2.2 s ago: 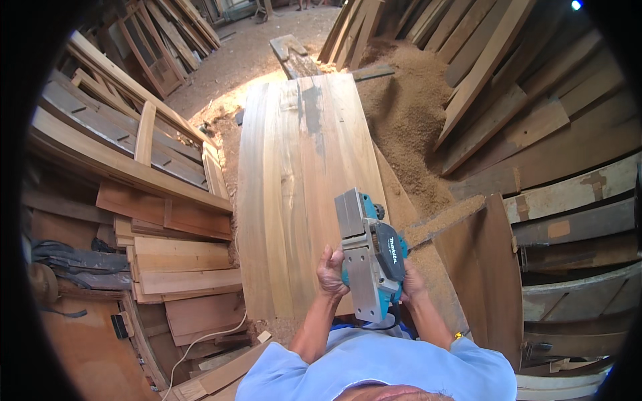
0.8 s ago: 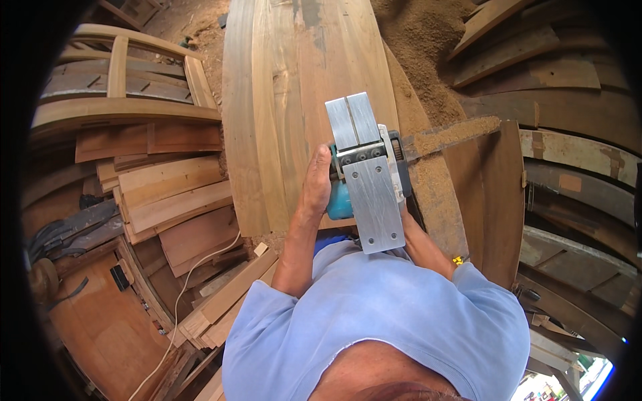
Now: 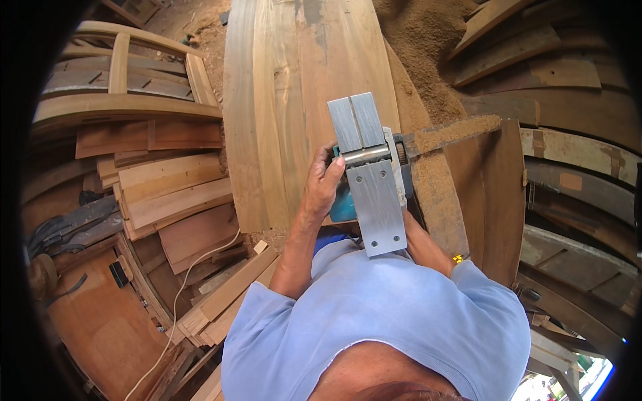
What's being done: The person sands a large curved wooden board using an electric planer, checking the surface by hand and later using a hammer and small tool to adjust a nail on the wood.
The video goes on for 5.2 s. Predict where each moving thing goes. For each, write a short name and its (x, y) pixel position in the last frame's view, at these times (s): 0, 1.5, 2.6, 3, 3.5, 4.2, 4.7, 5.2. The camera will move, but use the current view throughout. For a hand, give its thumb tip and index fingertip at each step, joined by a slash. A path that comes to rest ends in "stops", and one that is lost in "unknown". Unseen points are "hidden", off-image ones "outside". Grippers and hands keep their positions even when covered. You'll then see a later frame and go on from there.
teal electric planer: (368, 176) (377, 161) stops
left hand: (340, 158)/(343, 142) (328, 195)/(309, 170) (346, 249)/(338, 243) (351, 290)/(355, 287) (346, 291)/(349, 287) (175, 306)/(174, 305) (168, 304)/(162, 304) (167, 293)/(167, 292)

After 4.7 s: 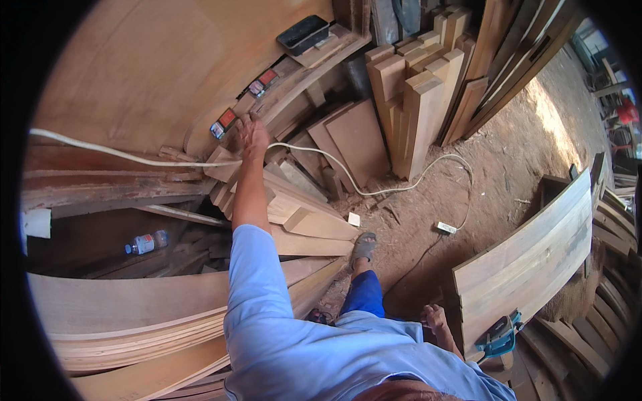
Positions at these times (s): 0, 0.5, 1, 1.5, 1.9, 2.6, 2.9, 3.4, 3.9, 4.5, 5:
thin metal nail punch: hidden hidden (423, 252) (459, 243) (448, 269) (430, 305) (442, 307) (418, 331) (414, 341) (438, 358) hidden
left hand: (259, 124)/(252, 112) (278, 119)/(277, 116) (423, 245)/(425, 242) (453, 249)/(450, 242) (419, 296)/(419, 291) (428, 308)/(426, 305) (438, 309)/(439, 306) (419, 334)/(417, 330) (410, 343)/(408, 337) (431, 363)/(435, 355) (444, 348)/(454, 338)
right hand: (426, 306)/(422, 309) (414, 298)/(409, 303) (412, 337)/(404, 336) (375, 389)/(368, 387) (381, 362)/(376, 360) (343, 354)/(343, 355) (351, 319)/(348, 315) (334, 299)/(333, 294) (324, 321)/(324, 319) (354, 363)/(350, 359) outside

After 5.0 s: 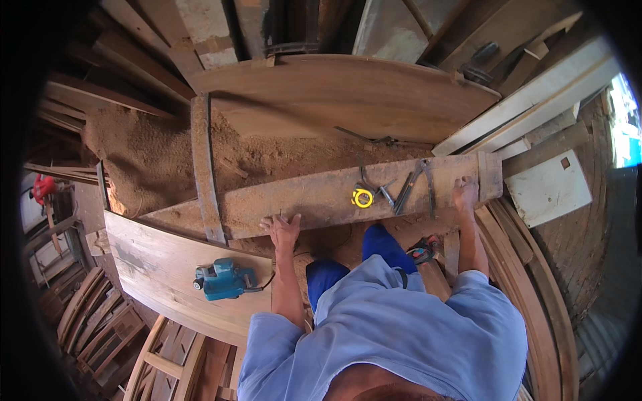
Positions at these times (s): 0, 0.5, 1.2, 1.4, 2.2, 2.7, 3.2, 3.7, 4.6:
wooden-handled hammer: (386, 141) (386, 141) (386, 141) (386, 141) (386, 141) (386, 141) (386, 141) (388, 140) (343, 131)
left hand: (301, 218)/(283, 217) (305, 225)/(281, 221) (309, 237)/(290, 231) (310, 236)/(288, 228) (310, 243)/(289, 235) (309, 245)/(288, 237) (304, 241)/(289, 233) (305, 240)/(289, 230) (308, 234)/(289, 226)
right hand: (457, 178)/(463, 177) (412, 141)/(416, 142) (363, 133)/(364, 142) (362, 131)/(359, 137) (354, 128)/(352, 131) (370, 142)/(370, 145) (408, 145)/(410, 147) (395, 151)/(401, 151) (356, 146)/(350, 128)

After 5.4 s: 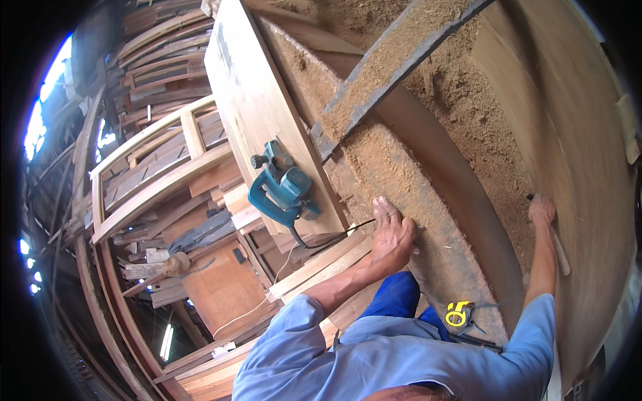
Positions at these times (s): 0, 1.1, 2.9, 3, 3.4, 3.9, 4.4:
wooden-handled hammer: (553, 236) (383, 316) (274, 131) (272, 126) (232, 100) (234, 81) (234, 75)
thin metal nail punch: (418, 228) (380, 263) (263, 68) stops
metal try square: hidden (373, 286) (245, 206) stops
left hand: (414, 248)/(405, 223) (374, 279)/(375, 261) (261, 72)/(261, 71) stops
right hand: (536, 202)/(537, 203) (381, 304)/(383, 302) (274, 148)/(289, 148) (271, 144)/(287, 142) (233, 113)/(246, 98) (237, 91)/(242, 71) (237, 81)/(240, 62)

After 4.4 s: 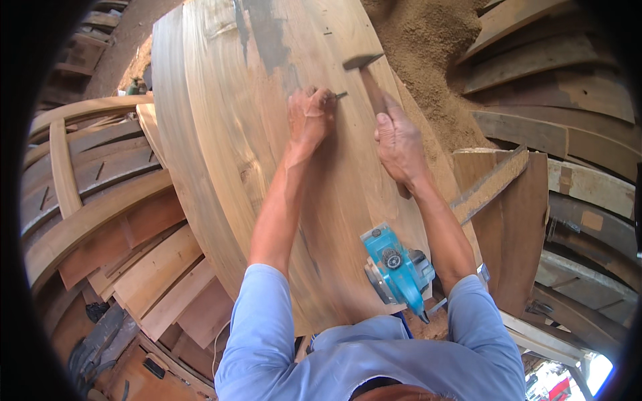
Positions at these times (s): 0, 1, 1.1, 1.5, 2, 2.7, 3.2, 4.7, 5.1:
wooden-handled hammer: (377, 103) (399, 115) (394, 112) (377, 113) (384, 102) (400, 104) (413, 132) (414, 52) (431, 56)
thin metal nail punch: (340, 95) (340, 95) (340, 96) (342, 96) (339, 97) (338, 97) (331, 85) (327, 70) (328, 70)
left hand: (327, 100)/(330, 97) (331, 100)/(332, 98) (331, 100)/(332, 97) (332, 100)/(334, 98) (331, 101)/(332, 98) (329, 101)/(330, 98) (322, 91)/(324, 86) (318, 74)/(318, 71) (319, 72)/(319, 70)
right hand: (381, 118)/(385, 91) (399, 137)/(408, 105) (395, 135)/(403, 102) (384, 124)/(386, 97) (391, 118)/(393, 88) (399, 124)/(401, 97) (415, 158)/(421, 130) (382, 85)/(392, 47) (385, 88)/(395, 52)

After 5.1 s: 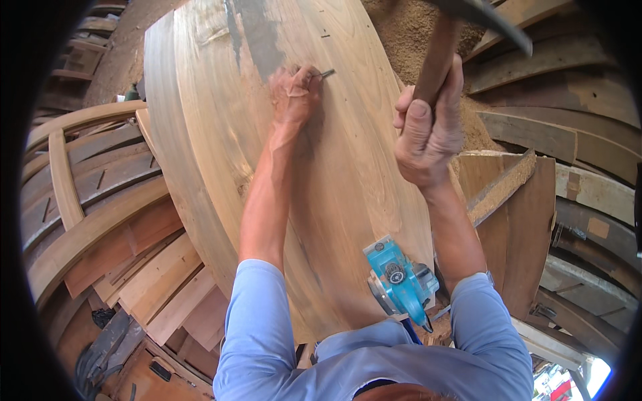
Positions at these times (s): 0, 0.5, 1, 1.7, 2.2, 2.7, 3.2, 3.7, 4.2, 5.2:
wooden-handled hammer: (438, 62) (398, 91) (395, 77) (376, 86) (383, 97) (404, 135) (393, 142) (383, 164) (388, 160) (459, 234)
thin metal nail punch: (327, 74) (316, 66) (324, 75) (334, 72) (324, 74) (312, 60) (347, 81) (318, 59) (318, 57) (323, 141)
left hand: (317, 77)/(317, 74) (310, 73)/(310, 71) (317, 78)/(318, 76) (323, 69)/(322, 67) (317, 80)/(316, 78) (301, 65)/(301, 64) (335, 77)/(334, 75) (310, 61)/(310, 71) (309, 59)/(309, 69) (312, 143)/(313, 140)
right hand: (387, 98)/(398, 57) (400, 125)/(408, 87) (398, 111)/(409, 72) (386, 86)/(390, 53) (386, 124)/(390, 97) (399, 159)/(411, 144) (390, 167)/(406, 144) (355, 90)/(355, 69) (366, 134)/(369, 105) (462, 255)/(466, 251)

